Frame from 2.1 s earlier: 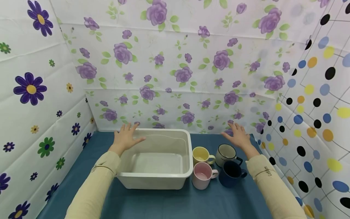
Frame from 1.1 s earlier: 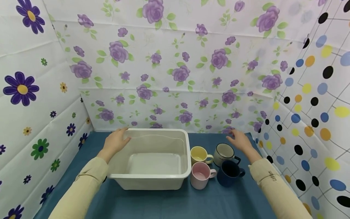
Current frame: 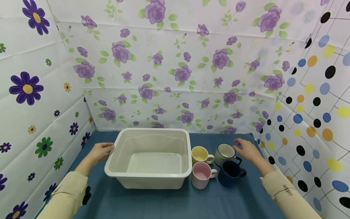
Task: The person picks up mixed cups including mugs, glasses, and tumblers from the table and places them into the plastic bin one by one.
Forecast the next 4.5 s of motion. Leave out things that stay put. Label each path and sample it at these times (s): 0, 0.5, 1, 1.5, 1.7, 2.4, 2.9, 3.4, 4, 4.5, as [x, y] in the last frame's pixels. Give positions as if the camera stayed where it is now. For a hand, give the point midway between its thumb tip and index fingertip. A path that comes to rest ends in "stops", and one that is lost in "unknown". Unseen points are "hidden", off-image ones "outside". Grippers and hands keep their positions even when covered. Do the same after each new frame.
left hand: [114, 144] [112, 148] [113, 149] [111, 152] stops
right hand: [230, 144] [230, 147] [231, 149] [228, 155] [226, 157] [223, 164] [222, 167] stops

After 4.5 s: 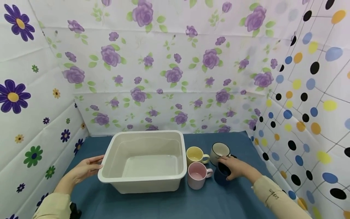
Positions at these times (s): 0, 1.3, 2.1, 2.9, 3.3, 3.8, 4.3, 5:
dark blue mug: [224, 173] [223, 167] [209, 150] [169, 145] [144, 144] [132, 145] [131, 151] [133, 155]
right hand: [218, 168] [217, 162] [202, 145] [160, 139] [137, 140] [124, 140] [125, 147] [126, 151]

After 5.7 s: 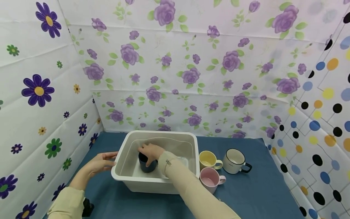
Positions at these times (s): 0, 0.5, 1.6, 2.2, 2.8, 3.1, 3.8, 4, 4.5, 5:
right hand: [141, 157] [142, 158] [141, 155] [143, 154] [147, 157] [151, 157] [150, 160] [150, 162] [157, 166] [162, 176]

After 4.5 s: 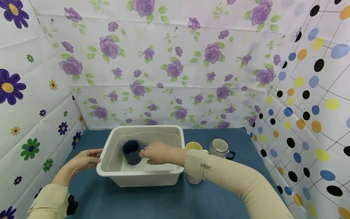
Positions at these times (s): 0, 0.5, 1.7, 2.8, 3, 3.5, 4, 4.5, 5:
right hand: [144, 159] [149, 168] [172, 170] [203, 145] [208, 140] [213, 135] [211, 139] [212, 140] [213, 141]

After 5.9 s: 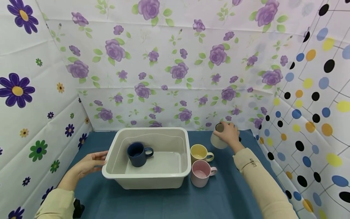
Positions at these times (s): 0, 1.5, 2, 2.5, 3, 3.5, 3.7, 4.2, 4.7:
white mug with black rim and handle: [220, 136] [177, 130] [159, 142] [149, 151] [139, 162] [137, 165] [136, 166] [133, 168] [135, 169]
right hand: [215, 126] [166, 122] [149, 132] [139, 142] [130, 150] [128, 156] [127, 160] [124, 165] [128, 168]

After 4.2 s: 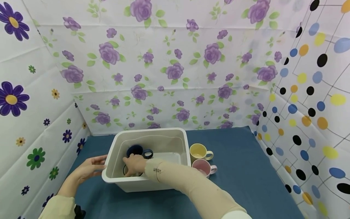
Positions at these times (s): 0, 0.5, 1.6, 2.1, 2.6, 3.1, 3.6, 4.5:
right hand: [124, 168] [128, 171] [132, 172] [140, 169] [147, 169] [150, 167] [155, 162] [173, 163]

